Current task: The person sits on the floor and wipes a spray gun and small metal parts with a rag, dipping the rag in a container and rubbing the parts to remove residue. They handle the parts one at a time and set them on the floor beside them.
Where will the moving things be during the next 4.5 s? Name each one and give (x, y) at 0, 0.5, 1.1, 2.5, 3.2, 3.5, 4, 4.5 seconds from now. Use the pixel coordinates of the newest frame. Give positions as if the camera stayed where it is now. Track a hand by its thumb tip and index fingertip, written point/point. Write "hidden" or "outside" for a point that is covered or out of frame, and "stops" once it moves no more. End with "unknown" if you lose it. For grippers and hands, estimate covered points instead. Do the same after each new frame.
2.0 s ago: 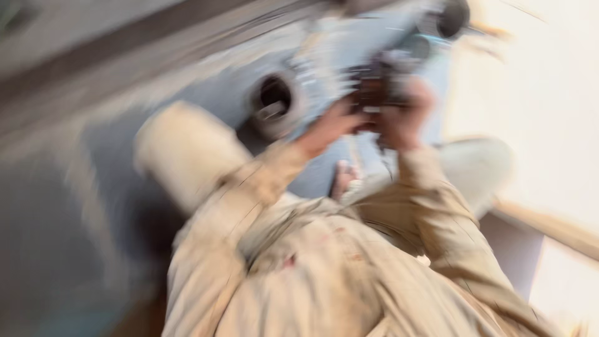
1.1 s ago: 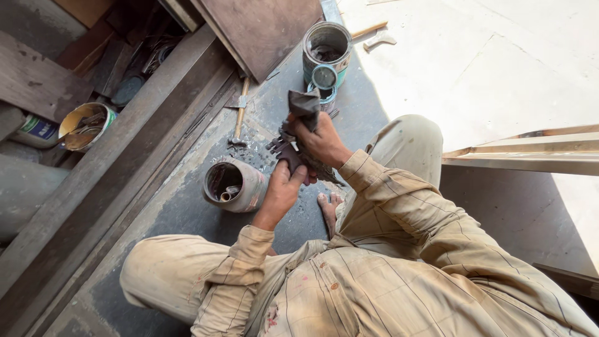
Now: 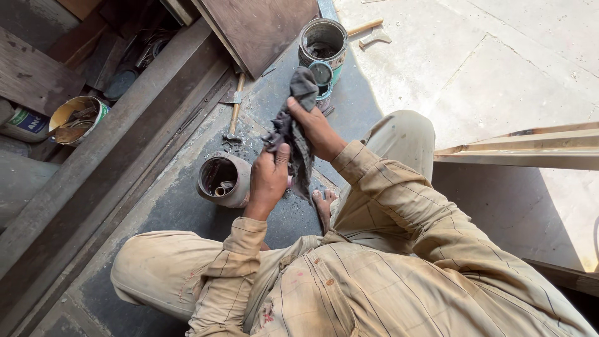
purple metal spray gun: (277, 139) (266, 142) (268, 146) (269, 143) (266, 143) (264, 146) (268, 142) (234, 145)
dark grey stained rag: (300, 122) (296, 128) (291, 121) (289, 129) (294, 123) (268, 114) (300, 144) (293, 141)
left hand: (286, 142)/(281, 147) (266, 141)/(279, 165) (256, 143)/(276, 159) (269, 142)/(278, 157) (254, 142)/(273, 162) (255, 139)/(274, 164) (261, 143)/(273, 157) (232, 145)/(254, 150)
right hand: (294, 99)/(287, 109) (284, 118)/(287, 115) (278, 127)/(276, 120) (283, 112)/(279, 117) (292, 95)/(297, 99) (275, 119)/(279, 118) (303, 95)/(292, 97) (320, 93)/(290, 102)

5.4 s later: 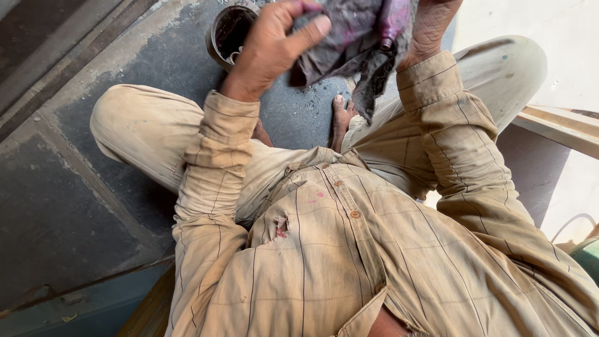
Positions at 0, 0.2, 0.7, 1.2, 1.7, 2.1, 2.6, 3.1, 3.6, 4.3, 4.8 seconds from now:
purple metal spray gun: (366, 10) (381, 13) outside outside outside outside outside outside outside outside (328, 8)
dark grey stained rag: (347, 30) (344, 33) (347, 29) (325, 39) (340, 40) (348, 4) (351, 15) outside (357, 7) (348, 17) (387, 31)
left hand: (325, 26)/(331, 16) (308, 12)/outside (335, 18)/outside (323, 14)/outside (342, 30)/(320, 11) outside (350, 23)/outside (324, 21)/outside (334, 24)/(333, 12) (336, 30)/(335, 15) (331, 28)/(331, 11)

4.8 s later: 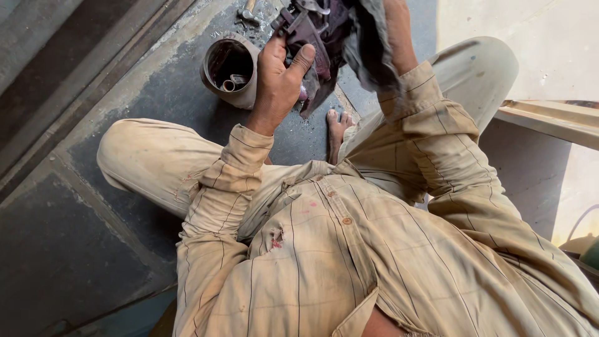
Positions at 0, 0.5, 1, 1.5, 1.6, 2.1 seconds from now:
dark grey stained rag: (365, 47) (338, 31) (335, 29) (337, 48) stops
left hand: (311, 50)/(310, 34) (319, 57)/(319, 44) (315, 55)/(314, 51) (319, 61)/(318, 63) (319, 60)/(317, 64) (321, 64)/(320, 52)
right hand: outside outside outside (330, 7)/(331, 6) (330, 5)/(329, 6) (331, 8)/outside

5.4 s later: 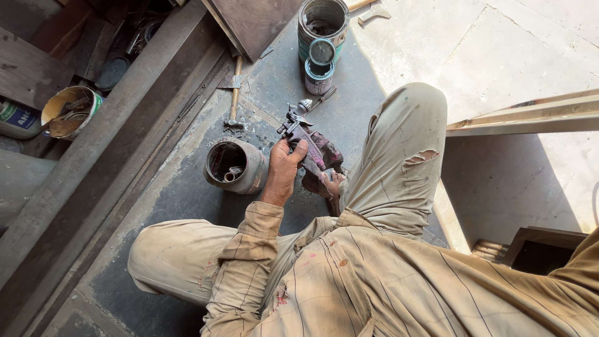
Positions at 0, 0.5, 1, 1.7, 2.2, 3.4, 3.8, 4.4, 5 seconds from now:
purple metal spray gun: (301, 139) (301, 136) (286, 134) (272, 134) (284, 123) (296, 126) (293, 120) (285, 134) (286, 131)
dark grey stained rag: (322, 161) (321, 162) (312, 143) (308, 148) (281, 149) (291, 157) (276, 153) (285, 173) (286, 165)
left hand: (305, 141)/(308, 138) (304, 141)/(308, 138) (291, 137)/(294, 134) (279, 137)/(274, 131) (289, 140)/(279, 141) (263, 128)/(262, 122) (231, 122)/(251, 124) (247, 124)/(267, 127) (249, 125)/(268, 137)

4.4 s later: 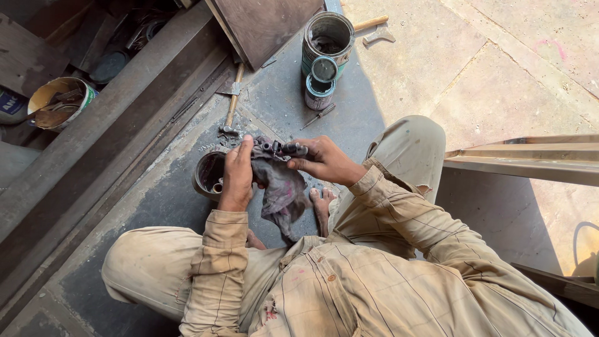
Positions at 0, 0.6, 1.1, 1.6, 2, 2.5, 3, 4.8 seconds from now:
purple metal spray gun: (283, 150) (284, 147) (290, 134) (291, 135) (290, 138) (291, 137) (323, 154) (328, 170)
dark grey stained rag: (278, 187) (280, 179) (266, 165) (279, 167) (276, 173) (280, 173) (284, 171) (258, 227)
left hand: (245, 134)/(264, 140) (247, 136)/(265, 149) (234, 135)/(250, 134) (271, 148)/(267, 135) (252, 148)/(262, 143) (265, 150)/(267, 140) (269, 158)/(270, 163) (259, 219)/(254, 212)
right hand: (291, 164)/(285, 152) (289, 160)/(287, 159) (296, 147)/(292, 148) (301, 144)/(295, 154) (297, 150)/(293, 156) (298, 148)/(295, 155) (335, 132)/(329, 155) (325, 143)/(315, 164)

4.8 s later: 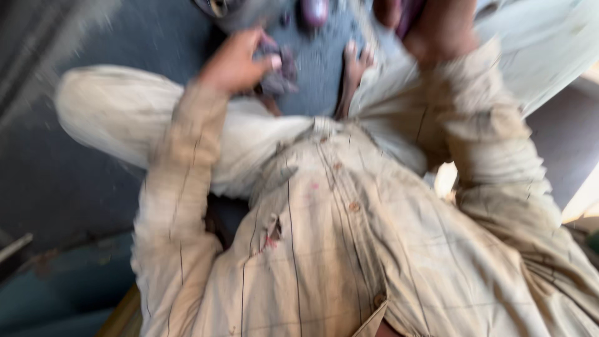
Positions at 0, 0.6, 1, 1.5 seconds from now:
purple metal spray gun: (408, 15) outside outside outside
dark grey stained rag: (277, 70) outside outside outside
left hand: (282, 60)/(277, 48) outside outside outside

